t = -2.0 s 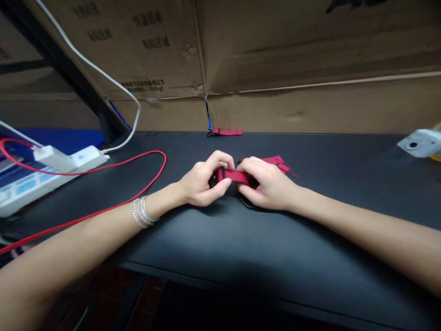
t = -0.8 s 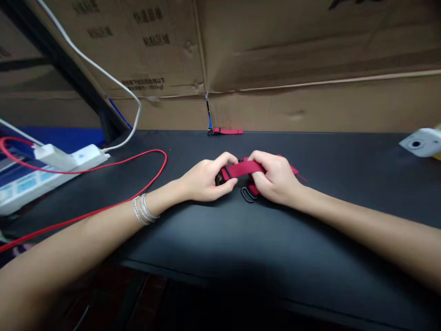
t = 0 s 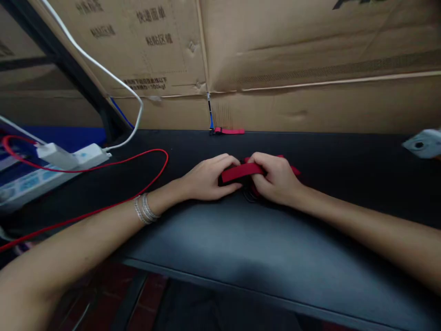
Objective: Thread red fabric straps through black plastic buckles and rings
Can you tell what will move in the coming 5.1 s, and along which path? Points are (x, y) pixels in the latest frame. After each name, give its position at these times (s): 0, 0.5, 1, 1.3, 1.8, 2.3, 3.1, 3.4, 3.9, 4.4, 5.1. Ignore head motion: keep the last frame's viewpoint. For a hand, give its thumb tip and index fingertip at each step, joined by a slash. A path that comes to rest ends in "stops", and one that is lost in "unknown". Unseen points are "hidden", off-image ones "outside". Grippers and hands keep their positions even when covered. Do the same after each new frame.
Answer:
left hand: (240, 186)/(239, 172) (243, 183)/(241, 173) (236, 178)/(241, 173) (237, 178)/(240, 174) (238, 177)/(234, 181) (238, 178)/(231, 183) (240, 181)/(234, 182) stops
right hand: (255, 173)/(253, 175) (252, 174)/(251, 176) (252, 175)/(249, 177) (250, 176)/(247, 176) (246, 175)/(244, 177) stops

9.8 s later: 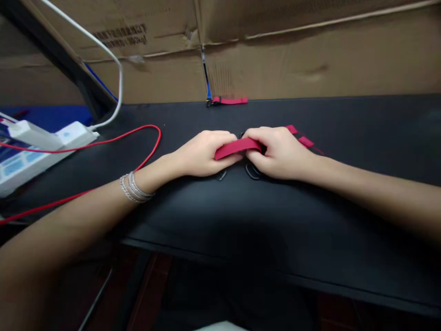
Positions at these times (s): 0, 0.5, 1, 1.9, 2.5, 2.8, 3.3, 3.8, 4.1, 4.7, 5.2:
red fabric strap with black buckle: (236, 146) (237, 146) (237, 146) (237, 147) (237, 157) (235, 162) (230, 164) (219, 157) (222, 166) (241, 169) (243, 170)
left hand: (240, 159)/(235, 156) (239, 158)/(234, 156) (239, 159)/(234, 156) (234, 157)/(235, 153) (238, 163)/(237, 156) (240, 163)/(240, 152) (242, 161)/(240, 153) (241, 142)/(238, 149) (243, 150)/(240, 149) (234, 153)/(240, 147) (235, 154)/(240, 148)
right hand: (248, 152)/(247, 154) (248, 152)/(246, 154) (248, 152)/(246, 154) (251, 151)/(245, 151) (250, 150)/(242, 145) (244, 154)/(242, 147) (236, 168)/(243, 154) (243, 162)/(239, 151) (247, 151)/(240, 148) stops

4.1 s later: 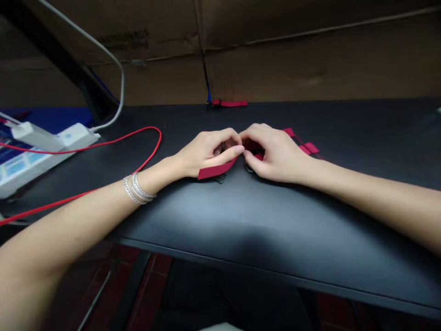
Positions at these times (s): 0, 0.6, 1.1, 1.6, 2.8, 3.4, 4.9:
red fabric strap with black buckle: (222, 167) (241, 170) (242, 172) stops
left hand: (242, 152)/(240, 151) (234, 155)/(239, 149) (234, 156)/(240, 150) (234, 156)/(239, 152) (238, 160)/(240, 153) stops

